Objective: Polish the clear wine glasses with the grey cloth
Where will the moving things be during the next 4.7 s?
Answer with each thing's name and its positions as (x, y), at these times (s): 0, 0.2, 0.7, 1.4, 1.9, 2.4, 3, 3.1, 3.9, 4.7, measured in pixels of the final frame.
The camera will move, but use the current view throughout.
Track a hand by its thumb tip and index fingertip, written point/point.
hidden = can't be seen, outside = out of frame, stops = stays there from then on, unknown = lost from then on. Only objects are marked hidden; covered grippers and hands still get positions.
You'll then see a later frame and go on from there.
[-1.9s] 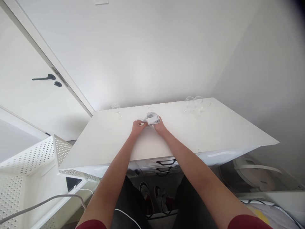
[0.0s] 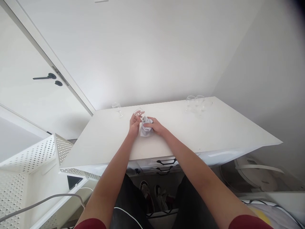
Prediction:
grey cloth: (146, 127) (150, 127) (146, 128) (149, 122) (151, 120) (150, 121) (150, 121) (151, 121) (147, 126) (167, 124)
clear wine glass: (140, 116) (140, 116) (140, 116) (141, 117) (143, 117) (142, 117) (143, 118) (143, 118) (138, 115) (168, 111)
left hand: (139, 117)/(140, 112) (140, 117)/(141, 112) (141, 117)/(141, 113) (139, 116)/(139, 111) (147, 121)/(142, 111) (146, 121)/(143, 113) (147, 121)/(143, 113) (147, 120)/(143, 113) (143, 118)/(138, 111) (140, 116)/(138, 113)
right hand: (144, 125)/(144, 122) (147, 120)/(147, 123) (144, 120)/(146, 123) (153, 113)/(152, 117) (149, 119)/(151, 118) (149, 118)/(152, 117) (148, 119)/(151, 116) (149, 119)/(151, 116) (146, 128)/(141, 123) (168, 126)/(165, 121)

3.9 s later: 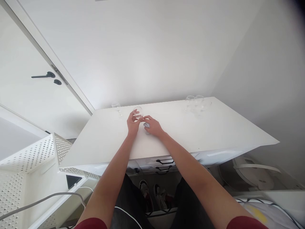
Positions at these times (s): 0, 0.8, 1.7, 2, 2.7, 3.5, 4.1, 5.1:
grey cloth: (147, 125) (167, 124) (191, 121) (191, 121) (192, 121) (193, 121) (171, 122) (153, 116)
clear wine glass: (138, 114) (168, 111) (193, 108) stops
clear wine glass: (117, 108) (117, 108) (117, 108) (117, 108) (117, 109) (121, 110) (131, 110) (132, 112)
left hand: (143, 117)/(138, 111) (141, 115)/(139, 112) (118, 117)/(121, 117) (115, 116)/(117, 115) (115, 114)/(116, 111) (119, 111)/(119, 110) (130, 112)/(129, 108) (131, 111)/(131, 108)
right hand: (146, 128)/(142, 122) (168, 125)/(165, 121) (192, 123)/(189, 118) (192, 123)/(189, 118) (192, 123)/(191, 116) (193, 122)/(192, 117) (176, 118)/(173, 118) (154, 117)/(154, 114)

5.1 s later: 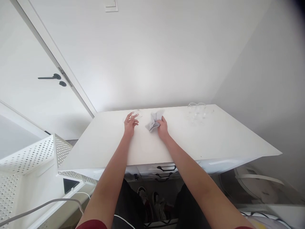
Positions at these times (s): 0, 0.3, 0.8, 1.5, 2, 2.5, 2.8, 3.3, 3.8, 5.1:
grey cloth: (155, 122) (160, 120) (150, 122) (151, 120) (151, 120) (152, 121) (148, 123) (151, 121) (150, 122) (157, 120)
clear wine glass: (135, 117) (139, 119) (143, 120) (144, 119) (145, 120) (146, 121) (145, 122) (147, 121) (146, 122) (150, 127)
left hand: (134, 116)/(134, 113) (142, 119)/(140, 114) (144, 121)/(143, 115) (146, 122)/(144, 117) (147, 123)/(146, 116) (148, 124)/(146, 117) (149, 126)/(147, 119) (148, 125)/(147, 117) (147, 124)/(146, 118) (150, 127)/(151, 127)
right hand: (156, 123)/(156, 119) (161, 118)/(162, 117) (154, 119)/(154, 119) (149, 127)/(152, 115) (152, 126)/(156, 111) (153, 126)/(154, 113) (150, 129)/(148, 116) (153, 127)/(153, 114) (152, 128)/(151, 115) (158, 125)/(158, 118)

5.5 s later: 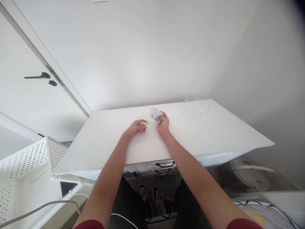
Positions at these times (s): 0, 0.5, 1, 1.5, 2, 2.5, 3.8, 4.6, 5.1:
grey cloth: (156, 115) (153, 117) (154, 118) (152, 116) (151, 117) (155, 118) (143, 127) (145, 128) (143, 129)
clear wine glass: (147, 122) (148, 118) (149, 118) (149, 119) (148, 120) (151, 120) (141, 117) stops
left hand: (146, 126)/(147, 123) (143, 120)/(144, 124) (144, 123)/(143, 127) (146, 126)/(144, 129) (147, 126)/(143, 130) (147, 127)/(146, 130) (141, 118)/(144, 115) (143, 120)/(142, 114) (142, 120)/(141, 114)
right hand: (158, 117)/(160, 113) (156, 114)/(154, 116) (153, 117)/(149, 117) (150, 118)/(153, 113) (149, 120)/(150, 116) (154, 114)/(155, 115) (143, 121)/(142, 124) (144, 122)/(143, 124) unknown

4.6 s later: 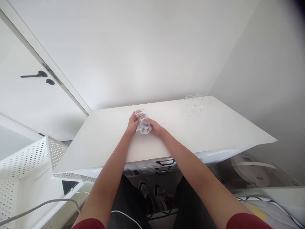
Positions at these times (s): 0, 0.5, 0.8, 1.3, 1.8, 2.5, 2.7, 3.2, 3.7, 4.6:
grey cloth: (144, 127) (143, 127) (142, 128) (145, 121) (147, 123) (150, 122) (146, 125) (143, 127) (146, 127) (177, 119)
clear wine glass: (140, 115) (140, 115) (139, 115) (134, 114) (144, 114) (137, 112) (137, 113) (139, 114) (144, 114) (182, 107)
left hand: (143, 118)/(141, 112) (142, 118)/(141, 112) (141, 118)/(141, 112) (139, 117)/(132, 108) (147, 119)/(141, 109) (141, 115)/(134, 107) (141, 116)/(135, 108) (144, 117)/(138, 110) (147, 120)/(138, 107) (146, 120)/(138, 128)

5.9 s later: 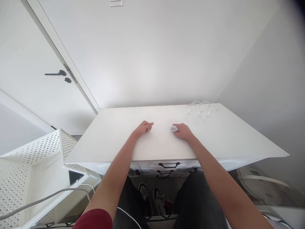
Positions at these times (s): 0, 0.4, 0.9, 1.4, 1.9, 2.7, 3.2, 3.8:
grey cloth: (174, 129) (175, 129) (174, 129) (168, 129) (159, 137) (163, 139) stops
left hand: (154, 124)/(144, 128) (154, 124)/(144, 127) (154, 124)/(145, 127) (154, 123)/(146, 128) (160, 133)/(161, 125) (160, 138)/(163, 133) stops
right hand: (176, 132)/(176, 132) (176, 132)/(176, 132) (176, 131)/(176, 132) (165, 130)/(164, 124) (166, 126)/(165, 116) (194, 104)/(194, 100) (201, 101)/(199, 102) (195, 100)/(193, 103)

